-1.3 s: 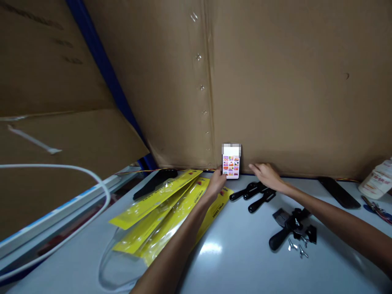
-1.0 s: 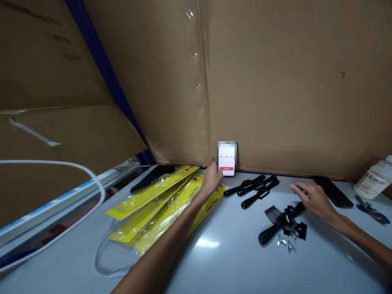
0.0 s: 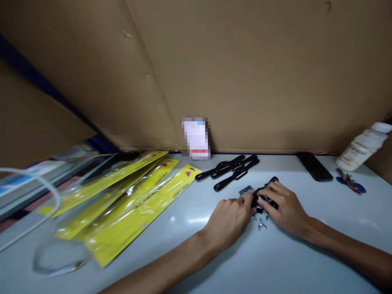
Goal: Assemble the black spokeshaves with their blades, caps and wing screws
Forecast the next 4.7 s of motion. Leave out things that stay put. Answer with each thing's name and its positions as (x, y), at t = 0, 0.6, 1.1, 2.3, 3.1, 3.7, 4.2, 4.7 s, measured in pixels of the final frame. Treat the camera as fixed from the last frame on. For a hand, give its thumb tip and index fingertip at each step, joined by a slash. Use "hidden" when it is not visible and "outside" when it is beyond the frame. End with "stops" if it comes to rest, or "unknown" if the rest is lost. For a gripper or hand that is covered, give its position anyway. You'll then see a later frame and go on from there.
left hand: (249, 208)/(248, 205) (248, 211)/(257, 196) stops
right hand: (260, 199)/(257, 197) (263, 201)/(259, 204) (261, 203)/(262, 201) (262, 204)/(259, 199) (263, 201)/(258, 196) (262, 202)/(261, 204) (261, 205)/(262, 208) (259, 207)/(258, 210)

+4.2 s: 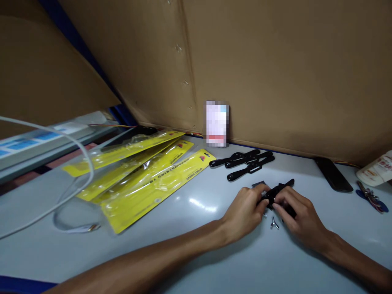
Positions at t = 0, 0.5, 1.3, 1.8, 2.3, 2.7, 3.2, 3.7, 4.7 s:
black spokeshave body: (271, 194) (273, 194) (272, 190) (255, 175) (254, 167) (252, 167) (251, 154) (263, 178) (273, 193)
grey steel blade: hidden hidden hidden (276, 206) (276, 206) (276, 206) (276, 206) (276, 206) (291, 213)
left hand: (266, 201)/(273, 195) (266, 200)/(273, 195) (265, 197)/(270, 190) (252, 180)/(252, 176) (246, 175)/(244, 168) (245, 173)/(238, 172) (247, 163)/(241, 172) (269, 183)/(261, 198) (279, 193)/(265, 206)
right hand: (277, 204)/(277, 207) (275, 206)/(273, 209) (284, 204)/(282, 206) (298, 183)/(294, 189) (287, 191)/(283, 181) (274, 218)/(265, 206) (310, 176)/(306, 185) (295, 197)/(304, 207) (297, 208)/(293, 205)

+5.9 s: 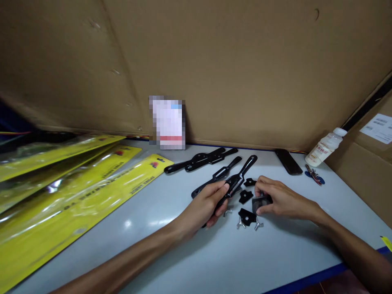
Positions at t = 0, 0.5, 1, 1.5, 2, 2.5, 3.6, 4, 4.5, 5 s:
black spokeshave body: (233, 185) (237, 188) (239, 191) (240, 190) (241, 194) (243, 204) (244, 203) (243, 205) (245, 205) (244, 208)
grey steel blade: (261, 204) (245, 195) (237, 189) (239, 188) (238, 192) (241, 196) (243, 198) (241, 197) hidden hidden
black spokeshave cap: (263, 202) (263, 202) (263, 202) (269, 199) (263, 200) (245, 203) (259, 192) (244, 202) (245, 202) (245, 205)
left hand: (233, 185)/(225, 199) (237, 184)/(227, 204) (240, 191)/(229, 204) (241, 193)/(227, 205) (241, 195)/(230, 208) (242, 199)/(233, 213) (242, 199)/(234, 214) (242, 199)/(235, 215) (247, 205)/(234, 219) (245, 207)/(230, 219)
right hand: (257, 209)/(258, 200) (248, 196)/(255, 204) (267, 172)/(266, 176) (267, 202)/(275, 201) (260, 201)/(268, 200) (252, 197)/(246, 199) (255, 199)/(266, 197) (249, 202)/(246, 204) (246, 200)/(250, 202) (246, 216)/(241, 194)

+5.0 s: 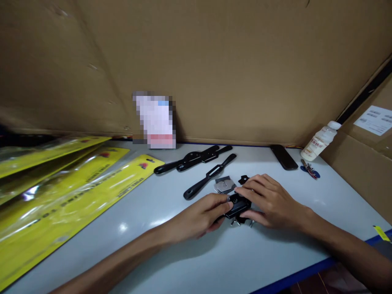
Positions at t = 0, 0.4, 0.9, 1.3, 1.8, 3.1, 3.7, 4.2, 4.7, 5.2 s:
black spokeshave body: (238, 206) (237, 205) (234, 192) (235, 194) (238, 204) stops
black spokeshave cap: (238, 203) (237, 203) (233, 191) (234, 192) (237, 202) (236, 202) (236, 206) stops
silver wing screw: (235, 223) (235, 223) (235, 223) (234, 225) (240, 198) (234, 197) (234, 202) (236, 202) stops
left hand: (238, 204)/(224, 217) (238, 203)/(225, 217) (232, 190)/(219, 207) (236, 192)/(221, 208) (239, 201)/(226, 216) (243, 201)/(235, 211) (239, 208)/(237, 216) (239, 207)/(230, 219) (236, 207)/(232, 216) (236, 205)/(228, 216)
right hand: (240, 213)/(235, 192) (240, 210)/(236, 192) (245, 215)/(242, 216) (240, 224)/(237, 231) (247, 194)/(248, 202) (243, 200)/(235, 201) (239, 201)/(237, 204) (238, 203)/(240, 209) (238, 207)/(242, 216) (244, 194)/(246, 204)

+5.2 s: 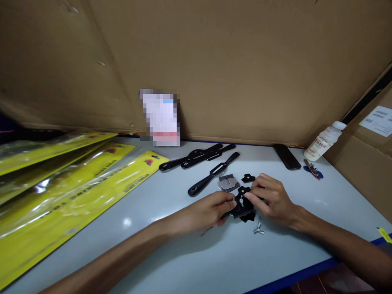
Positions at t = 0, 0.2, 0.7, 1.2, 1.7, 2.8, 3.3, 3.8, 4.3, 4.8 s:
black spokeshave body: (242, 205) (241, 206) (241, 206) (240, 206) (240, 205) (261, 161) (257, 162) stops
black spokeshave cap: (242, 203) (241, 205) (241, 205) (240, 204) (240, 204) (262, 160) (258, 161) stops
silver wing screw: (241, 201) (241, 201) (241, 201) (241, 203) (240, 202) (262, 157) (259, 159) stops
left hand: (240, 203)/(232, 213) (240, 205)/(236, 213) (239, 206)/(236, 213) (239, 207)/(238, 211) (238, 207)/(237, 213) (208, 166)/(208, 169) (206, 177)/(207, 179) unknown
right hand: (248, 192)/(249, 202) (247, 198)/(239, 196) (246, 201)/(247, 208) (244, 208)/(244, 210) (244, 205)/(242, 203) (270, 158)/(275, 172) (271, 164)/(271, 170) (259, 176)/(256, 175) (255, 189)/(242, 183) (240, 202)/(231, 191)

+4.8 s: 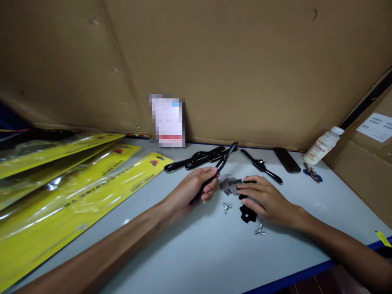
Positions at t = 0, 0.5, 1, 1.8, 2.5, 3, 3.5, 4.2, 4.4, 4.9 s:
black spokeshave body: (217, 169) (228, 174) (232, 180) (236, 181) (239, 183) (239, 184) (241, 188) (240, 186) (236, 183) (232, 180)
grey steel blade: (233, 185) (234, 185) (253, 179) (250, 197) (255, 193) (245, 192) (242, 196) (241, 194) (238, 187) (235, 184)
left hand: (220, 169)/(214, 178) (231, 177)/(223, 186) (229, 177)/(224, 201) (234, 186)/(228, 200) (238, 185)/(229, 204) (243, 195)/(237, 204) (245, 201)/(242, 208) (243, 196)/(238, 208) (240, 190)/(233, 202) (237, 186)/(230, 199)
right hand: (242, 204)/(233, 193) (245, 197)/(238, 186) (251, 184)/(256, 190) (247, 198)/(252, 195) (245, 201)/(253, 200) (245, 199)/(258, 202) (243, 202)/(246, 200) (242, 194)/(245, 199) (251, 181)/(251, 189) (256, 199)/(259, 194)

